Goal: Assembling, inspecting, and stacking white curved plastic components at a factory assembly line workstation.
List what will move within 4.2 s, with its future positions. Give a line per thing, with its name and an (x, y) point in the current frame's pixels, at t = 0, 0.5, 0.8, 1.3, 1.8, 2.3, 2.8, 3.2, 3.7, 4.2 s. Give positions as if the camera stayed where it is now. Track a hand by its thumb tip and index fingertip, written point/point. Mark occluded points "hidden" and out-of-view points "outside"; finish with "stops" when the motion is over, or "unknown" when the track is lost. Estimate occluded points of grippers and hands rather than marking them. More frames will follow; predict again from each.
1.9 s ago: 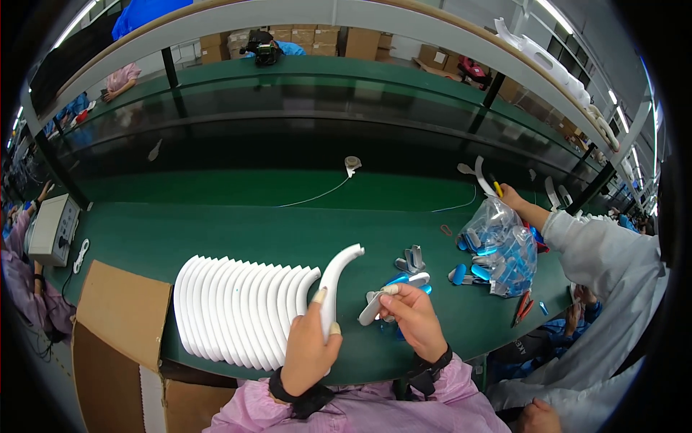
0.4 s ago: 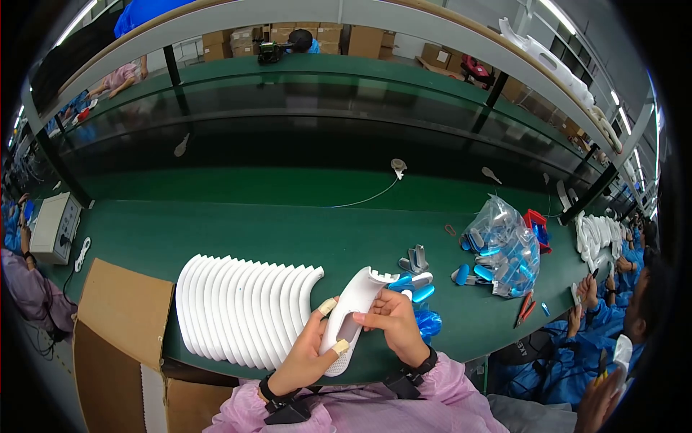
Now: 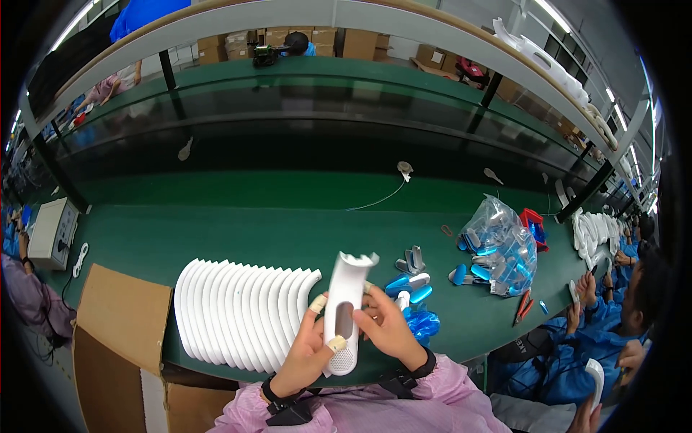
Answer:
white curved plastic shell: (344, 309) (366, 222) (482, 184) stops
gray oval insert: (344, 320) (364, 223) (374, 169) stops
gray oval insert: hidden hidden hidden (389, 306) (356, 335) (354, 332) (351, 336) (350, 339) (331, 338) (334, 337)
blue protective film strip: hidden hidden hidden hidden hidden hidden hidden hidden (367, 331) (412, 323)
left hand: (343, 343)/(324, 295) (325, 336)/(318, 307) (322, 337)/(313, 312) (342, 340)/(336, 314) (357, 354)/(353, 318) (347, 349)/(354, 329) (348, 358)/(352, 336) (345, 352)/(352, 321) (338, 346)/(345, 328) (340, 342)/(345, 329)
right hand: (348, 320)/(350, 292) (376, 244)/(374, 240) (379, 285)/(376, 273) (393, 314)/(398, 308) (353, 351)/(363, 344) (344, 350)/(355, 335) (347, 346)/(351, 339) (347, 347)/(352, 339) (373, 337)/(379, 331) (405, 334)/(408, 319)

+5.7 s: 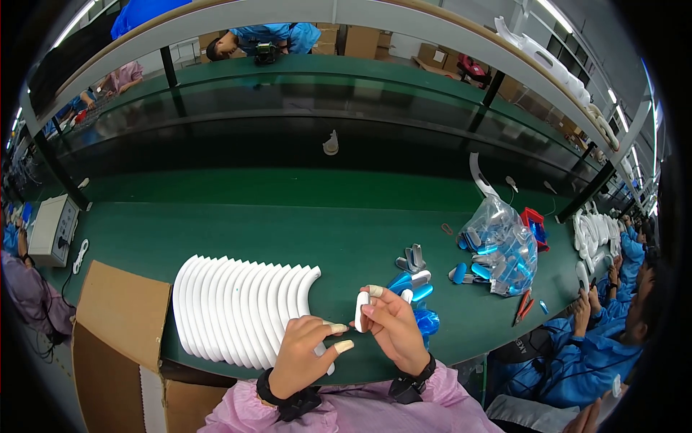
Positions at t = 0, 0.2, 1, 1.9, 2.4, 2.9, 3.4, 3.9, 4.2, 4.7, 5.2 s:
white curved plastic shell: (302, 303) (302, 303) (310, 301) (326, 319) (333, 328) (323, 320) (302, 295) (448, 180) stops
white curved plastic shell: (292, 304) (292, 304) (299, 290) (306, 300) stops
gray oval insert: (361, 312) (356, 315) (355, 321) (319, 341) (334, 339) (322, 329) (305, 306) (451, 177) stops
gray oval insert: hidden hidden hidden hidden hidden hidden (376, 306) (376, 306) (375, 299) (386, 293) (344, 330)
left hand: (346, 345)/(341, 330) (337, 341)/(324, 318) (315, 335)/(309, 321) (330, 357)/(328, 318) (332, 359)/(332, 318) (334, 348)/(324, 309) (318, 326)/(300, 287) (324, 329)/(317, 306) (319, 331)/(311, 310) (321, 335)/(315, 313) (352, 346)/(348, 320)
right hand: (367, 306)/(361, 288) (364, 309)/(360, 298) (366, 325)/(365, 299) (336, 344)/(323, 324) (343, 340)/(333, 315) (335, 337)/(346, 300) (334, 345)/(327, 321) (372, 239)/(382, 223) (370, 314)/(382, 307) (385, 304)/(392, 301) (352, 340)/(351, 331)

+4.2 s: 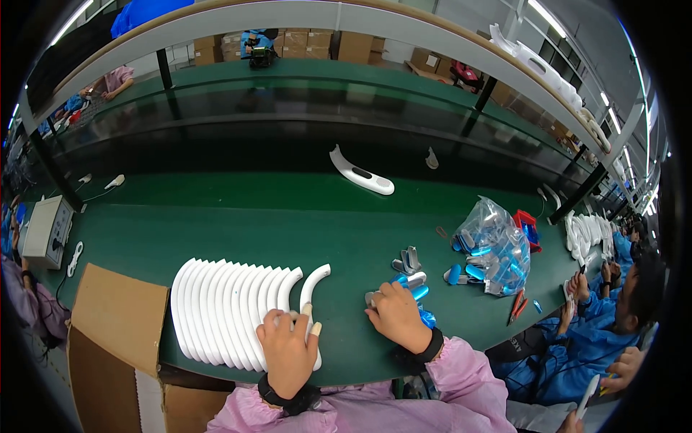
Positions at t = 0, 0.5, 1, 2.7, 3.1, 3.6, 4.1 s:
gray oval insert: (372, 299) (383, 293) (345, 328) (356, 339) (358, 327) stops
left hand: (317, 332)/(309, 312) (320, 335)/(313, 314) (351, 345)/(346, 320) (332, 340)/(339, 338) (336, 341)/(339, 335) (339, 350)/(341, 341) (337, 347)/(338, 336)
right hand: (366, 315)/(377, 307) (381, 305)/(387, 302) (350, 340)/(349, 331) (360, 334)/(357, 328) (367, 325)/(362, 317) stops

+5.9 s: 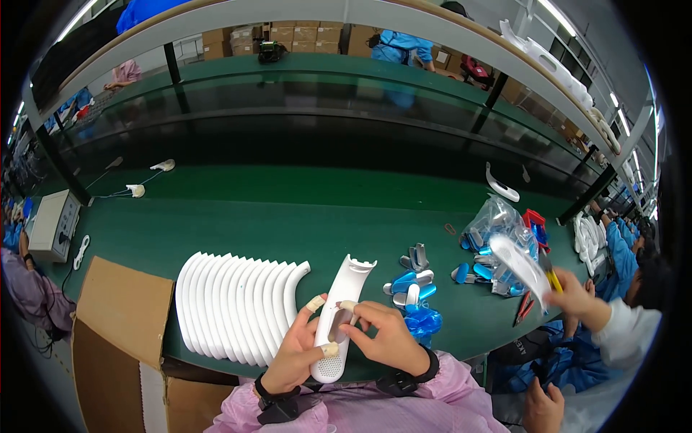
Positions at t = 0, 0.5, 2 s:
right hand: (346, 330)/(339, 307) (350, 344)/(349, 335) (355, 347)/(346, 338)

